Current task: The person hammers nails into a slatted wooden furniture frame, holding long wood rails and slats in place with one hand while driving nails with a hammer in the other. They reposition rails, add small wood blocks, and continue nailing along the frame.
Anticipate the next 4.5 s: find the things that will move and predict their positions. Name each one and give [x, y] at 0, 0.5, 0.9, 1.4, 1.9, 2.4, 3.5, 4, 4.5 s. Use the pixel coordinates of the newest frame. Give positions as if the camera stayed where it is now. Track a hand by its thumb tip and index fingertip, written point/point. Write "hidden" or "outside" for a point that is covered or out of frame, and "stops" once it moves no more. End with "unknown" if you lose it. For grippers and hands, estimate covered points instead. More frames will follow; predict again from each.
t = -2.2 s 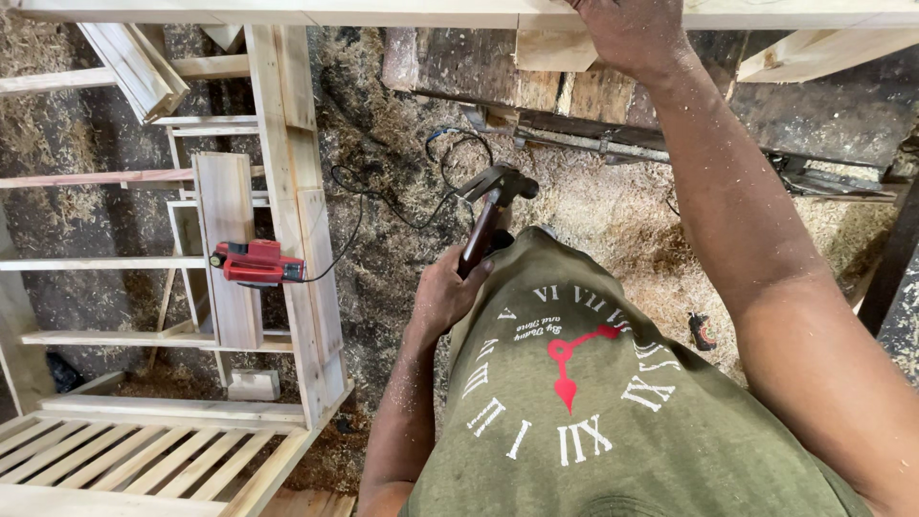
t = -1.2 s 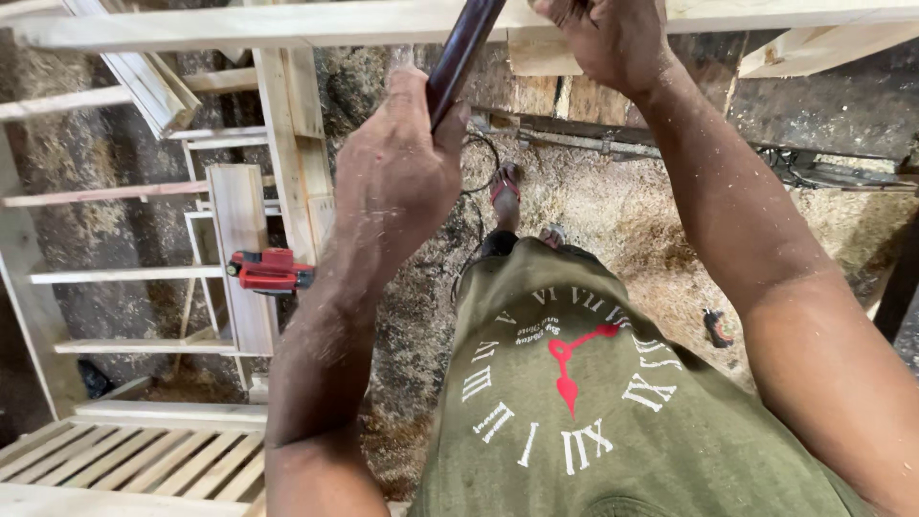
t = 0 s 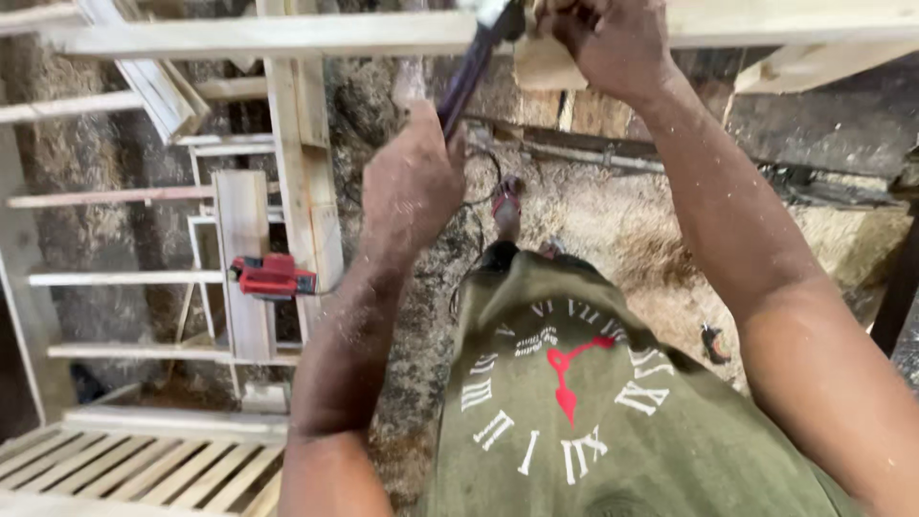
claw hammer with dark handle: [471, 69] [471, 61] [468, 71] [467, 34] [456, 58] [448, 63] [442, 149] [610, 117] [597, 123]
long wooden rail with attached blocks: [617, 24] [635, 20] [625, 29] [612, 24] [608, 28] [607, 27] [578, 25] [765, 0] [773, 5]
left hand: [451, 131]/[425, 122] [455, 131]/[427, 125] [455, 138]/[431, 125] [447, 104]/[426, 105] [450, 125]/[426, 114] [448, 132]/[427, 133] [467, 182]/[464, 182] [587, 154]/[572, 132] [576, 169]/[557, 145]
right hand: [558, 24]/[557, 24] [573, 43]/[593, 37] [557, 65]/[564, 27] [542, 58]/[558, 27] [544, 63]/[557, 41] [546, 57]/[567, 49] [556, 39]/[583, 26] [567, 30]/[595, 20] [569, 29]/[598, 31]

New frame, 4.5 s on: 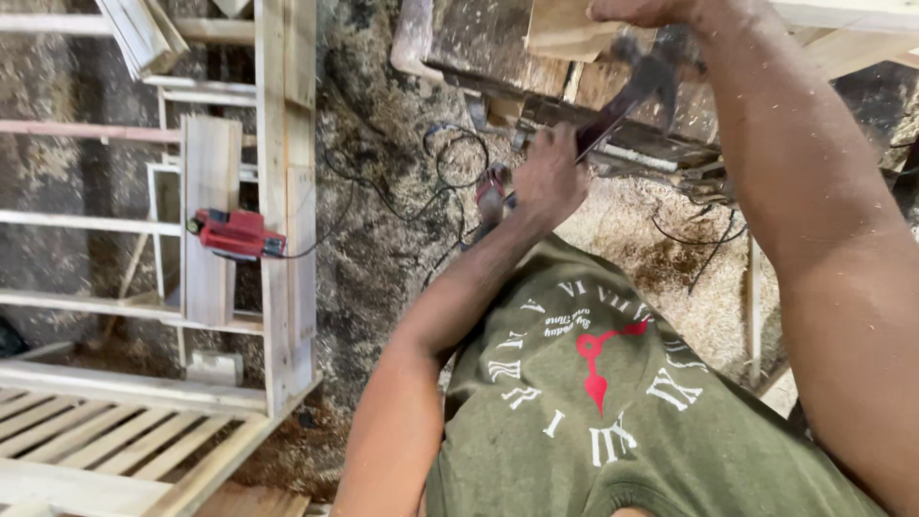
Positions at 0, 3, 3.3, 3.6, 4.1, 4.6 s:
claw hammer with dark handle: [609, 118] outside outside outside outside outside
long wooden rail with attached blocks: [811, 11] outside outside outside [689, 15] [697, 32]
left hand: [581, 164]/[564, 136] outside [485, 59]/[457, 60] [440, 26]/[396, 21] [425, 19]/outside [427, 47]/outside
right hand: [597, 9]/[624, 18] [583, 25]/outside [585, 14]/outside [583, 22]/outside [602, 31]/[608, 29] [606, 27]/[600, 27]

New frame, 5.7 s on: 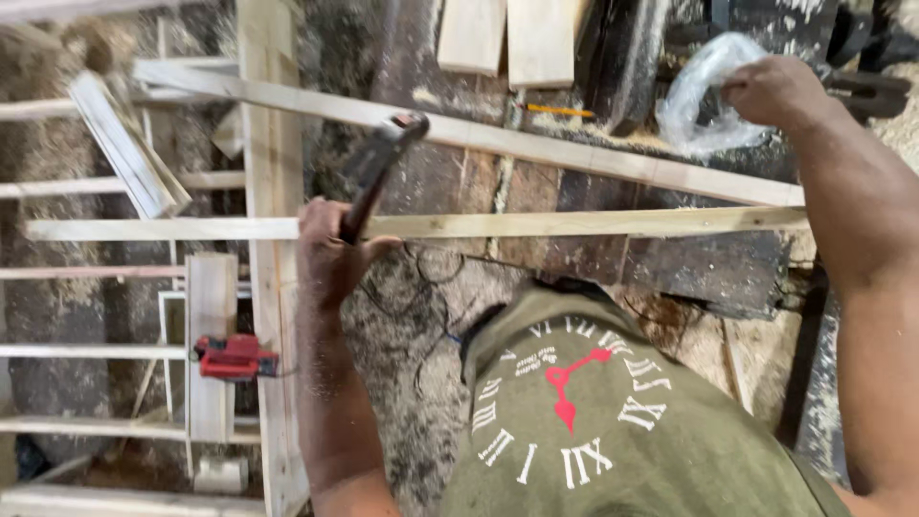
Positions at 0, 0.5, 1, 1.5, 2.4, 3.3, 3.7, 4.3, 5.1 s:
claw hammer with dark handle: [369, 187] [389, 168] [393, 156] [339, 175] [424, 327] [429, 243] [432, 245] [412, 232] outside
long wooden rail with attached blocks: [560, 224] [530, 213] [553, 206] [549, 206] [545, 202] [544, 205] [543, 207] [540, 207] [554, 190]
small metal nail: hidden hidden hidden [493, 180] [491, 169] [480, 182] [477, 184] stops
left hand: [397, 244]/[355, 224] [401, 224]/[366, 218] [411, 211]/[372, 201] [358, 227]/[337, 228] [430, 365]/[423, 369] [414, 298]/[394, 287] [411, 298]/[388, 287] [406, 292]/[368, 254] outside
right hand: [716, 84]/[714, 84] [730, 129]/[736, 137] [535, 182]/[530, 161] [494, 191]/[498, 181] [486, 190]/[489, 184] [481, 189]/[485, 191] [480, 193]/[486, 191] [488, 197]/[488, 192] [505, 218]/[505, 185]

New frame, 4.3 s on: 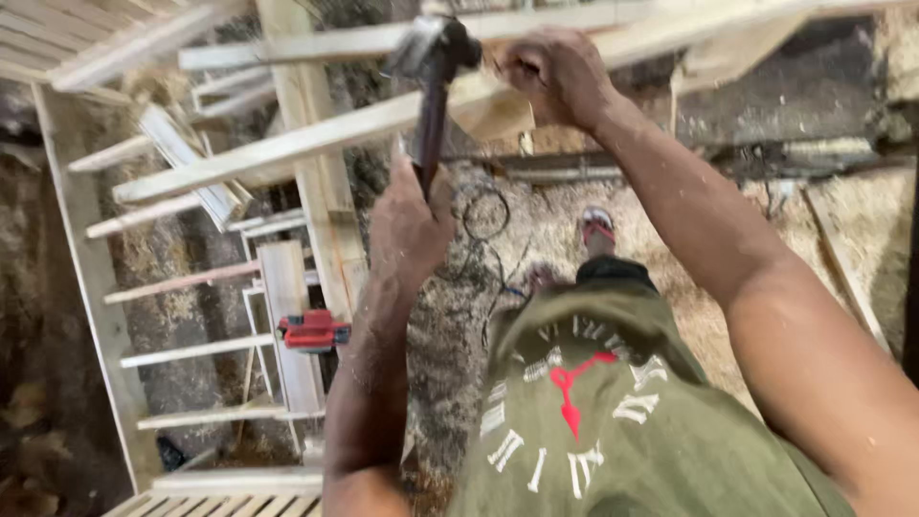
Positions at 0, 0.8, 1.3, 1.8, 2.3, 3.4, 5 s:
claw hammer with dark handle: [432, 108] [103, 283] [154, 251] [291, 148] [359, 96] [445, 146] [443, 124]
long wooden rail with attached blocks: [567, 65] [581, 54] [576, 57] [576, 59] [576, 64] [583, 57] [704, 72]
left hand: [438, 170]/[395, 148] outside outside [256, 157]/[265, 150] [384, 185]/[374, 184] [455, 211]/[447, 214] [309, 202]/[242, 185]
right hand: [508, 69]/[507, 64] [534, 100]/[528, 68] [533, 107]/[528, 61] [530, 102]/[538, 76] [529, 115]/[538, 98] [539, 107]/[541, 81] [547, 134]/[541, 111]

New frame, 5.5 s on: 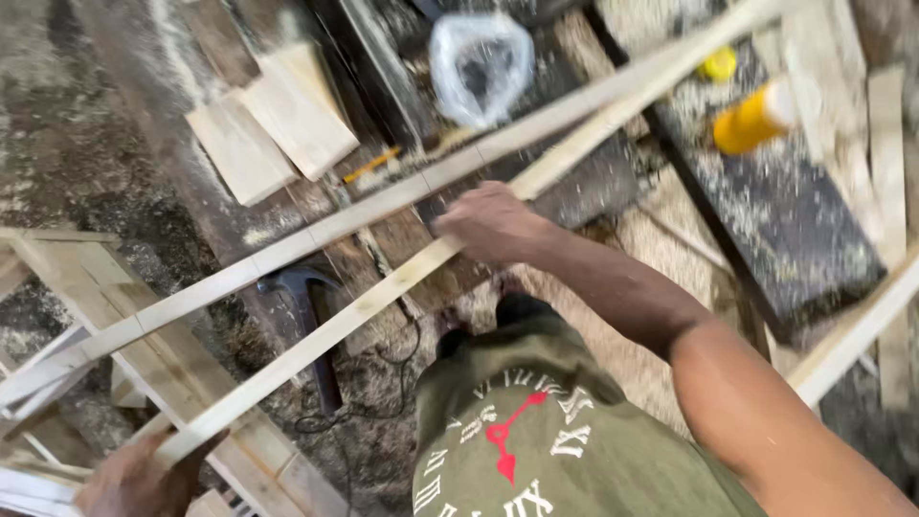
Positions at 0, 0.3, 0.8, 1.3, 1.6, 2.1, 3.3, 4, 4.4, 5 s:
long wooden rail with attached blocks: [538, 178] [491, 186] [519, 167] [512, 175] [513, 173] [508, 172] [503, 177] [504, 165] [475, 175] [466, 186]
small flat wooden block: [299, 122] [299, 122] [299, 122] [299, 122] [299, 122] [299, 122] [299, 122] outside [321, 433] [340, 338]
few small metal nails: hidden hidden hidden hidden hidden [473, 34] [354, 225] [357, 219] hidden hidden
left hand: [212, 418]/[181, 430] [272, 369]/[221, 386] [258, 350]/[221, 380] [249, 344]/[226, 369] [241, 347]/[224, 366] [244, 339]/[220, 359] [307, 145]/[304, 177] outside [317, 459]/[275, 448] [350, 345]/[321, 328]
right hand: [464, 228]/[459, 228] [503, 179]/[502, 176] [496, 99]/[491, 88] [474, 79]/[474, 67] [469, 72]/[462, 62] [469, 11]/outside [353, 226]/[361, 217] [350, 221]/[355, 212] [351, 210]/[353, 201] [334, 227]/[331, 218]

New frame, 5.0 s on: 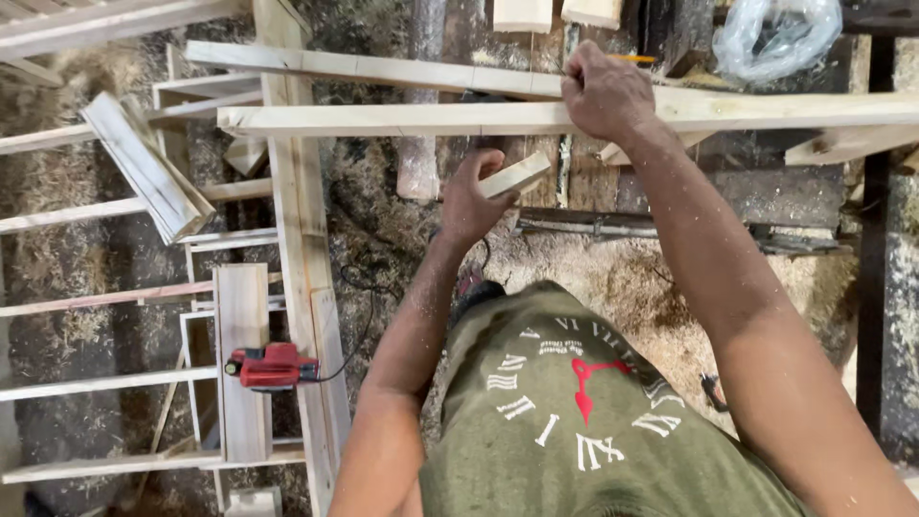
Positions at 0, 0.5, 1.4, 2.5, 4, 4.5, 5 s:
claw hammer with dark handle: [480, 141] [480, 141] [440, 151] [471, 84] stops
long wooden rail with attached blocks: [718, 112] [706, 112] [705, 112] [704, 115] [674, 123] [686, 125] [742, 132]
small flat wooden block: [514, 177] [529, 155] [528, 159] [534, 160] [463, 168] [455, 172] [455, 172]
left hand: [510, 191]/[499, 163] [518, 173]/[506, 152] [431, 201]/[419, 183] [528, 181]/[512, 155] [461, 166]/[449, 157] [439, 181]/[406, 127] [420, 178]/[403, 150]
right hand: [575, 84]/[576, 76] [555, 84]/[562, 83] [559, 86]/[567, 80] [560, 94]/[571, 96] [493, 104]/[505, 102] [486, 105]/[500, 97] [529, 108]/[536, 105]

